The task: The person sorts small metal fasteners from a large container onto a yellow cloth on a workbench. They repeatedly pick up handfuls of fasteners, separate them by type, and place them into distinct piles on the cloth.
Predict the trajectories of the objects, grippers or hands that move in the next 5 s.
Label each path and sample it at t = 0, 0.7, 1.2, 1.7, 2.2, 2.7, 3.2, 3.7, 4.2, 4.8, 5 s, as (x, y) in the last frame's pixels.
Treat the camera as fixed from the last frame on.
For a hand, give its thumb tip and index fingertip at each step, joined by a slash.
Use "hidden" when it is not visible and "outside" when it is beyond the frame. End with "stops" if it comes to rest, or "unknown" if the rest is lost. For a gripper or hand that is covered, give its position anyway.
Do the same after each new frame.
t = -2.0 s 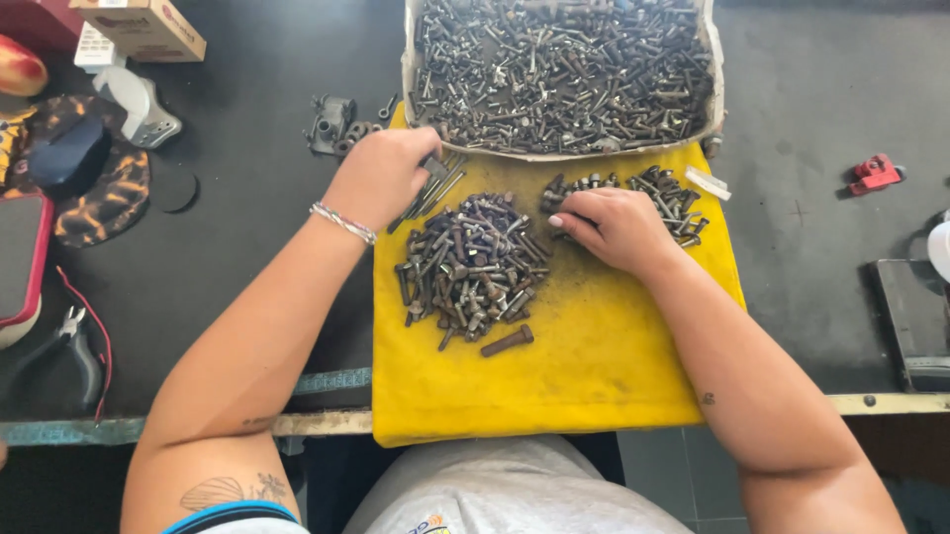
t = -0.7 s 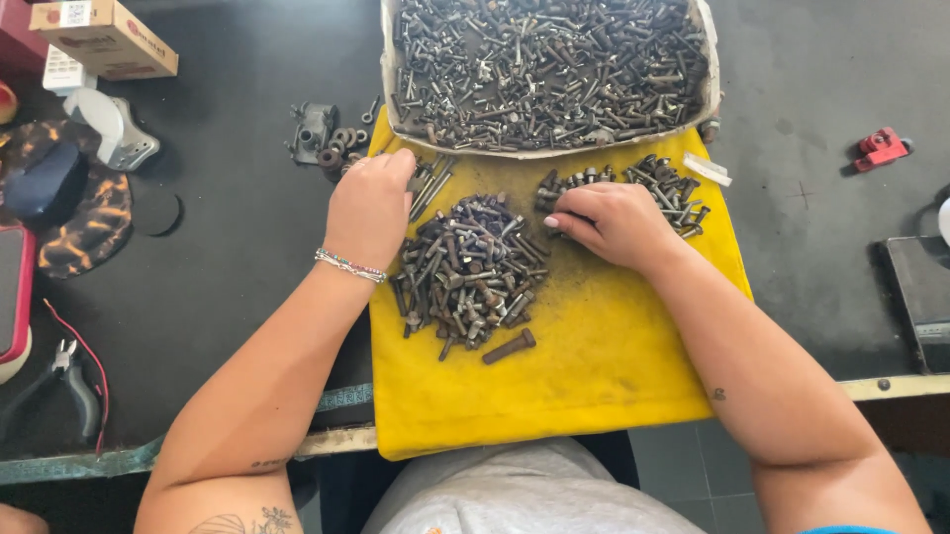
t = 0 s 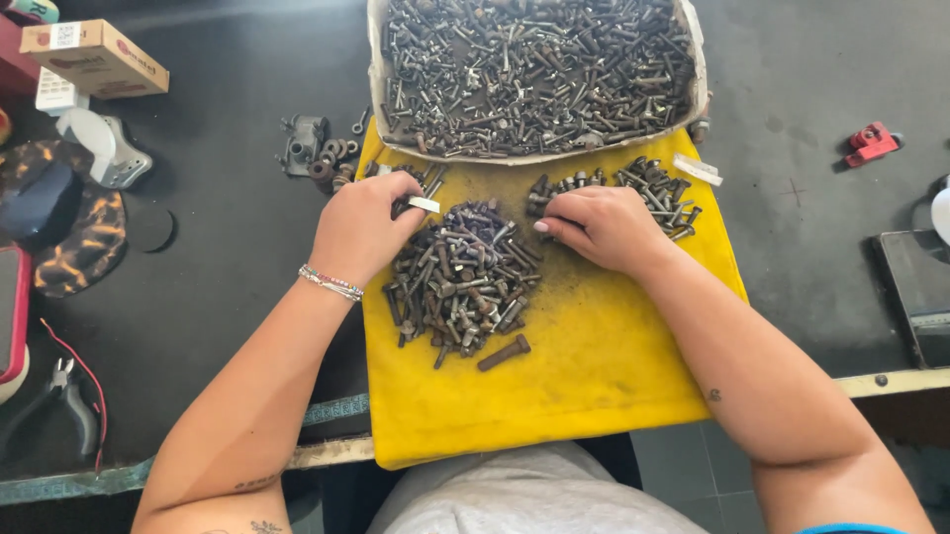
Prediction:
small silver metal plate with holes: (423, 203) (537, 228) (546, 218) hidden hidden hidden hidden hidden hidden hidden hidden
left hand: (418, 215)/(420, 201) (519, 216)/(514, 218) (549, 235)/(565, 192) (508, 65)/(522, 15) (493, 52)/(484, 66) (513, 45)/(498, 48) (444, 228)/(450, 219) (430, 231)/(438, 218) (466, 152)/(467, 137) (485, 86)/(469, 85) (466, 75)/(466, 88)
right hand: (541, 221)/(550, 217) (541, 234)/(540, 213) (544, 226)/(555, 203) (529, 252)/(530, 223) (534, 244)/(534, 218) (535, 238)/(536, 214) (532, 237)/(528, 213) (533, 232)/(529, 212) (531, 238)/(528, 217) stops

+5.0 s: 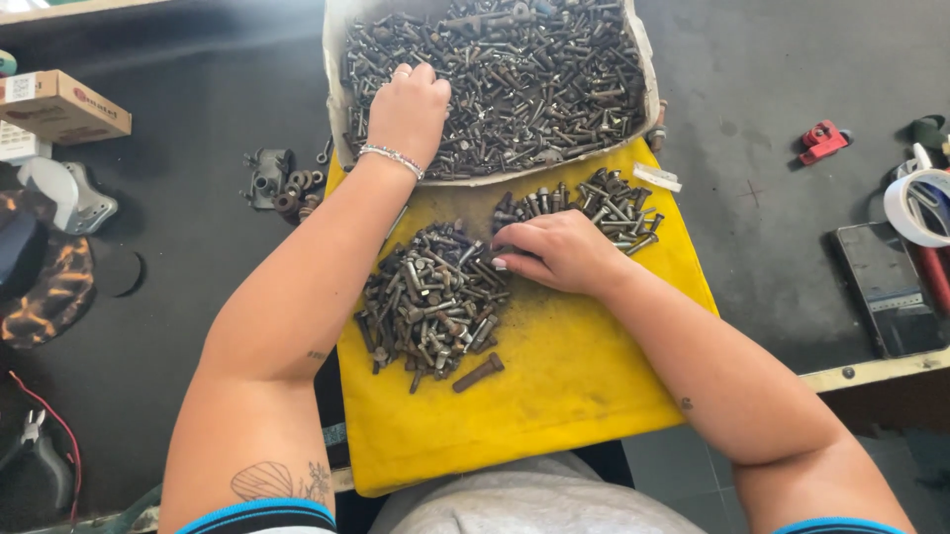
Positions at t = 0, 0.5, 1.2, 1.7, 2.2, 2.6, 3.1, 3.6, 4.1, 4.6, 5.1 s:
left hand: (428, 102)/(429, 115) (423, 231)/(420, 227) (420, 227)/(423, 220) (392, 199)/(382, 163) (395, 193)/(386, 169) (393, 186)/(387, 174) (392, 185)/(388, 173) (472, 111)/(468, 85) (512, 100)/(491, 80) (500, 99)/(494, 93) (468, 94)/(489, 92)
right hand: (500, 261)/(499, 244) (499, 262)/(495, 242) (499, 256)/(496, 239) (496, 268)/(499, 247) (515, 277)/(509, 257) (519, 278)/(506, 269) (510, 273)/(507, 266) (502, 259)/(501, 255) (507, 263)/(499, 254) stops

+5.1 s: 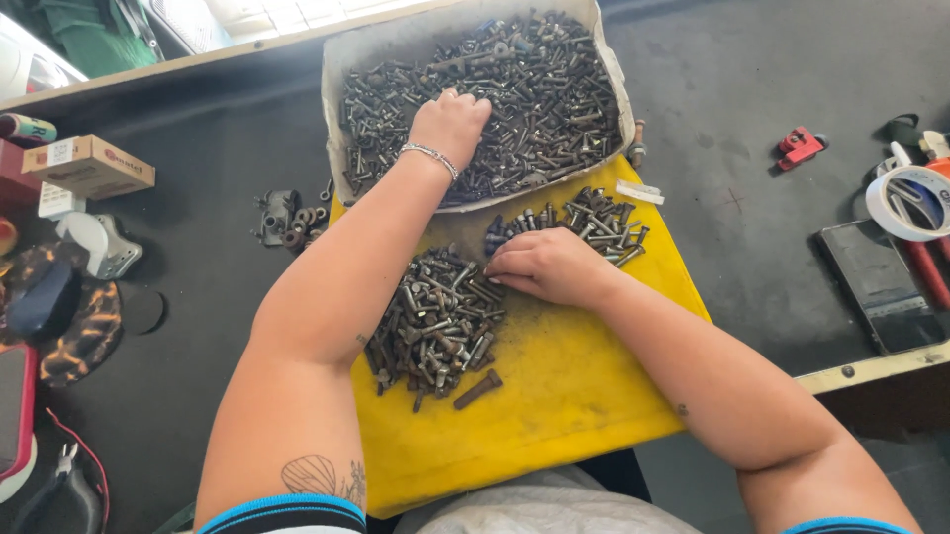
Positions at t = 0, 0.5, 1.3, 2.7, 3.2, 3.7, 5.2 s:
left hand: (454, 126)/(474, 123) (461, 138)/(455, 122) (441, 127)/(455, 136) (427, 246)/(427, 243) (401, 202)/(401, 187) (391, 189)/(397, 168) (382, 187)/(394, 171)
right hand: (496, 280)/(488, 273) (496, 281)/(489, 273) (497, 281)/(487, 273) (490, 278)/(485, 273) (500, 288)/(485, 279) (509, 303)/(498, 282) (512, 140)/(508, 128)

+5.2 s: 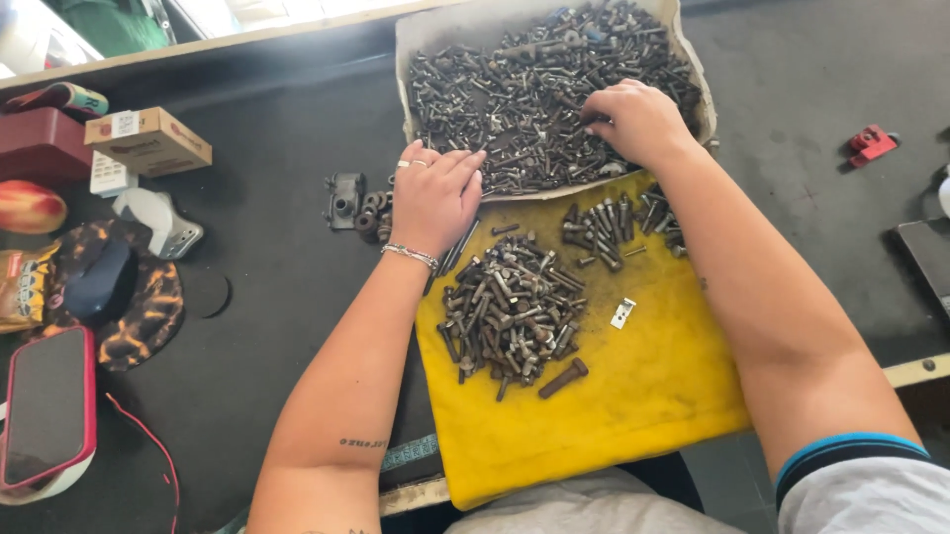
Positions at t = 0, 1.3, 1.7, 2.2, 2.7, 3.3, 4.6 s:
right hand: (592, 128)/(588, 117) (536, 255)/(523, 240) (534, 239)/(522, 224) (695, 102)/(694, 86) (694, 104)/(687, 85) (650, 122)/(653, 107) (535, 255)/(532, 244)

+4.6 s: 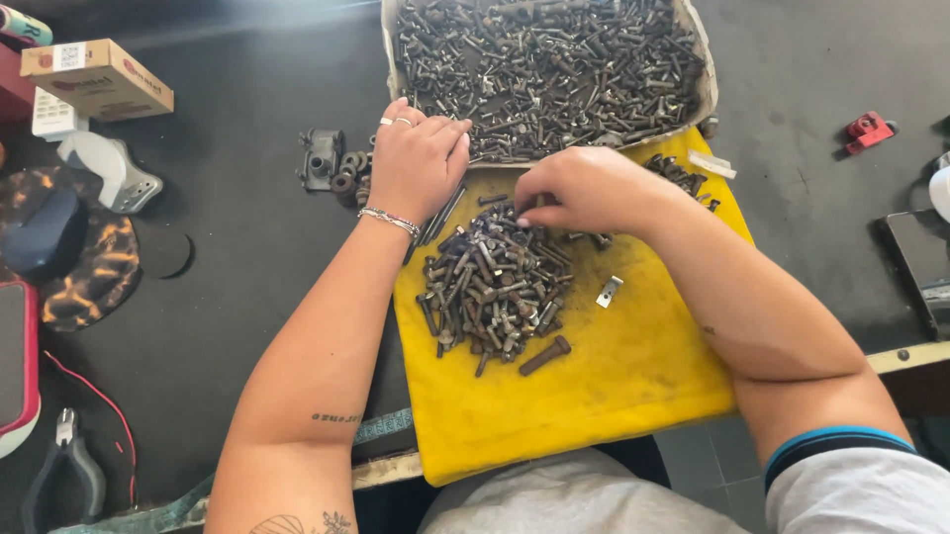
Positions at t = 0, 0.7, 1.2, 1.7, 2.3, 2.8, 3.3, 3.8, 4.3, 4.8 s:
right hand: (523, 222)/(521, 211) (546, 190)/(530, 173) (558, 71)/(557, 45) (441, 84)/(423, 62) (501, 161)/(499, 144) (534, 225)/(535, 207) (498, 123)/(493, 114) (509, 125)/(505, 110) (500, 116)/(504, 107) (703, 172)/(715, 144)

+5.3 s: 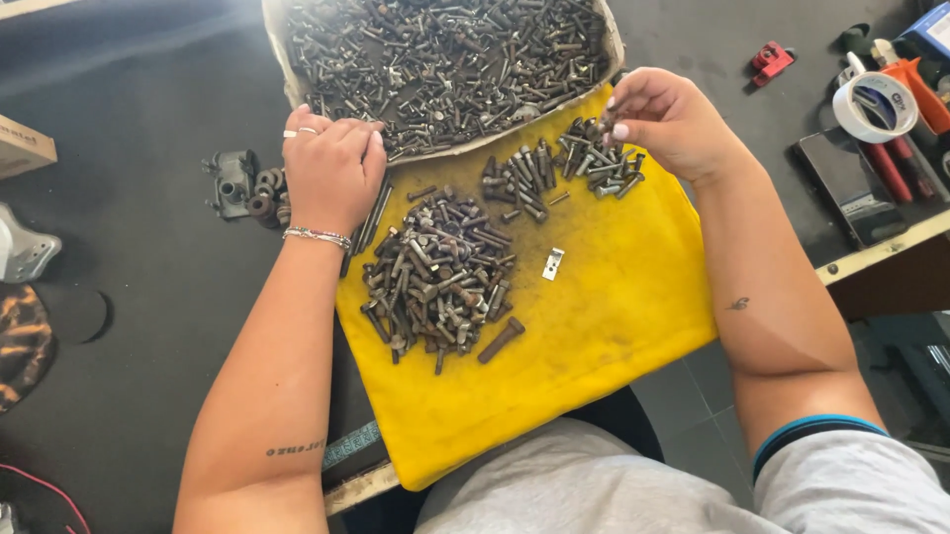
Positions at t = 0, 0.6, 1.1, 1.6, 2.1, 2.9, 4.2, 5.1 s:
small steel screw: (610, 122) (618, 123) (615, 121) (611, 128) (589, 149) (594, 134) (587, 129) hidden
left hand: (372, 132)/(384, 133) (371, 132)/(384, 132) (371, 133)/(384, 132) (371, 128)/(383, 129) (380, 133)/(388, 120) (441, 41)/(438, 13) (456, 200)/(457, 189) (560, 192)/(551, 175)
right hand: (612, 131)/(611, 110) (620, 130)/(618, 120) (619, 125)/(622, 119) (617, 136)/(616, 126) (593, 148)/(592, 136) (604, 126)/(613, 127) (597, 126)/(604, 126) (585, 195)/(578, 179)

